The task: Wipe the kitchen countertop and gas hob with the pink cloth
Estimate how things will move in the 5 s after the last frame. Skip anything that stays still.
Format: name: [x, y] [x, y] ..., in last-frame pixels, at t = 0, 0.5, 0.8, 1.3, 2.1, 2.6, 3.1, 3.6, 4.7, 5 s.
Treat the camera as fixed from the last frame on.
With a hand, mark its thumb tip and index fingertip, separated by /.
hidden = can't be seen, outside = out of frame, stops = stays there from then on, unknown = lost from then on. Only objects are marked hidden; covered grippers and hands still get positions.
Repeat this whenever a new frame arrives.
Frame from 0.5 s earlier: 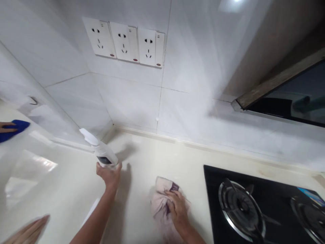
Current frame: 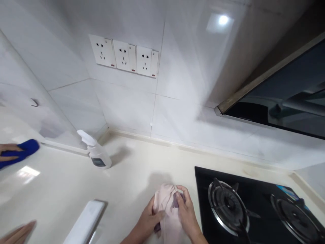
pink cloth with purple band: [169, 210] [158, 209] [158, 195] [190, 184] [158, 169] [192, 164] [175, 242] [165, 175] [168, 214] [117, 193]
left hand: [164, 213]/[164, 194] [147, 205]/[146, 192] [139, 204]/[140, 196] [137, 202]/[140, 194] [137, 202]/[139, 195] [139, 202]/[138, 200] [139, 202]/[139, 195] [140, 203]/[139, 192] [132, 243]/[134, 226] outside/[134, 225]
right hand: [178, 192]/[175, 192] [167, 199]/[168, 187] [146, 207]/[151, 188] [188, 185]/[186, 178] [148, 178]/[150, 168] [187, 163]/[189, 161] outside [160, 177]/[164, 166] [166, 214]/[169, 197] [123, 188]/[126, 175]

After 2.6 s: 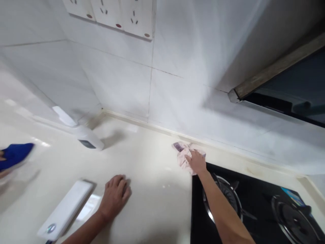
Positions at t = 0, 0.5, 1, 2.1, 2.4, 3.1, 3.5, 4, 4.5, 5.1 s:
pink cloth with purple band: [188, 157] [160, 229] [161, 162] [165, 195] [125, 167] [121, 175] [139, 223] [138, 181] [92, 235] [177, 188]
white power bank: [67, 209] [67, 209] [67, 209] [67, 209] [67, 209] [67, 209] [72, 209] [51, 208] [51, 205] [51, 205]
left hand: [128, 187]/[127, 184] [128, 187]/[129, 180] [129, 188]/[130, 178] [117, 224]/[120, 209] [120, 227]/[120, 209] [98, 224]/[102, 207] [78, 215]/[77, 193] [58, 213]/[53, 193] [57, 242]/[59, 226] [95, 222]/[99, 210]
right hand: [184, 154]/[187, 151] outside/[156, 231] [154, 164]/[160, 154] [155, 200]/[161, 184] [114, 171]/[118, 159] [113, 179]/[117, 167] [131, 234]/[131, 215] [129, 182]/[133, 169] outside/[66, 228] [170, 189]/[176, 179]

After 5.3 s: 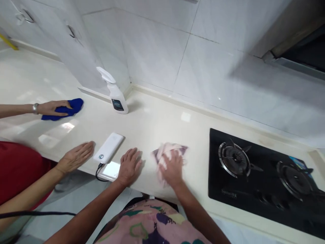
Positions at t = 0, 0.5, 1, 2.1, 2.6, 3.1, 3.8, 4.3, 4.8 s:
pink cloth with purple band: [169, 160] [190, 190] [203, 136] [241, 194] [234, 196] [246, 194] [239, 205] [212, 199] [163, 185]
right hand: [162, 166]/[164, 156] [189, 195]/[192, 187] [205, 136]/[207, 133] [237, 185]/[240, 186] [244, 195]/[244, 192] [239, 183]/[242, 179] [244, 208]/[245, 203] [205, 191]/[214, 192] [167, 180]/[169, 172]

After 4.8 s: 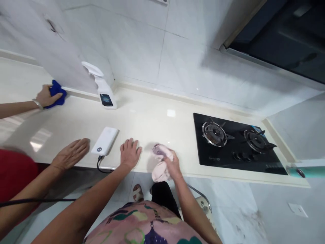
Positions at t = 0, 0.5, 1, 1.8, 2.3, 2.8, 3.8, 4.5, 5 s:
pink cloth with purple band: [161, 163] [186, 157] [185, 135] [157, 155] [177, 131] [179, 145] [141, 147] [146, 143] [134, 158]
left hand: [139, 148]/[137, 142] [139, 148]/[137, 142] [138, 150]/[136, 144] [137, 149]/[135, 143] [139, 149]/[136, 144] [139, 149]/[136, 143] [145, 154]/[138, 143] [159, 142]/[151, 132] [145, 158]/[140, 148]
right hand: [164, 157]/[164, 152] [196, 159]/[201, 155] [179, 132]/[185, 130] [153, 160]/[154, 155] [172, 131]/[176, 126] [177, 147]/[179, 141] [135, 149]/[133, 140] [187, 147]/[189, 139] [188, 147]/[189, 140]

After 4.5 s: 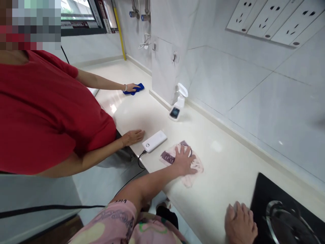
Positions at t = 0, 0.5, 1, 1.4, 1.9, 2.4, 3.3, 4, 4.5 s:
pink cloth with purple band: [182, 162] [166, 168] [173, 178] [202, 216] [152, 168] [175, 203] [160, 186] [165, 185] [184, 148]
left hand: [196, 172]/[193, 156] [175, 176]/[176, 163] [186, 193]/[186, 173] outside/[212, 224] [152, 181]/[155, 170] [183, 217]/[189, 215] [164, 199]/[169, 191] [166, 198]/[174, 186] [190, 151]/[190, 141]

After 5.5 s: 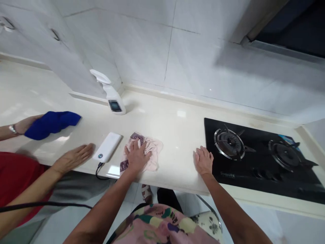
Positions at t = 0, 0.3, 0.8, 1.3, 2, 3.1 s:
pink cloth with purple band: [143, 152] [164, 163] [161, 167] [181, 135] [192, 178] [207, 181]
left hand: [149, 153]/[146, 144] [173, 168]/[174, 154] [140, 154]/[141, 147] [140, 155]/[141, 149] [141, 154]/[141, 148] [142, 153]/[143, 146]
right hand: [196, 154]/[196, 149] [196, 154]/[196, 149] [170, 160]/[173, 150] [178, 137]/[182, 130] [194, 184]/[194, 178] [200, 186]/[200, 179]

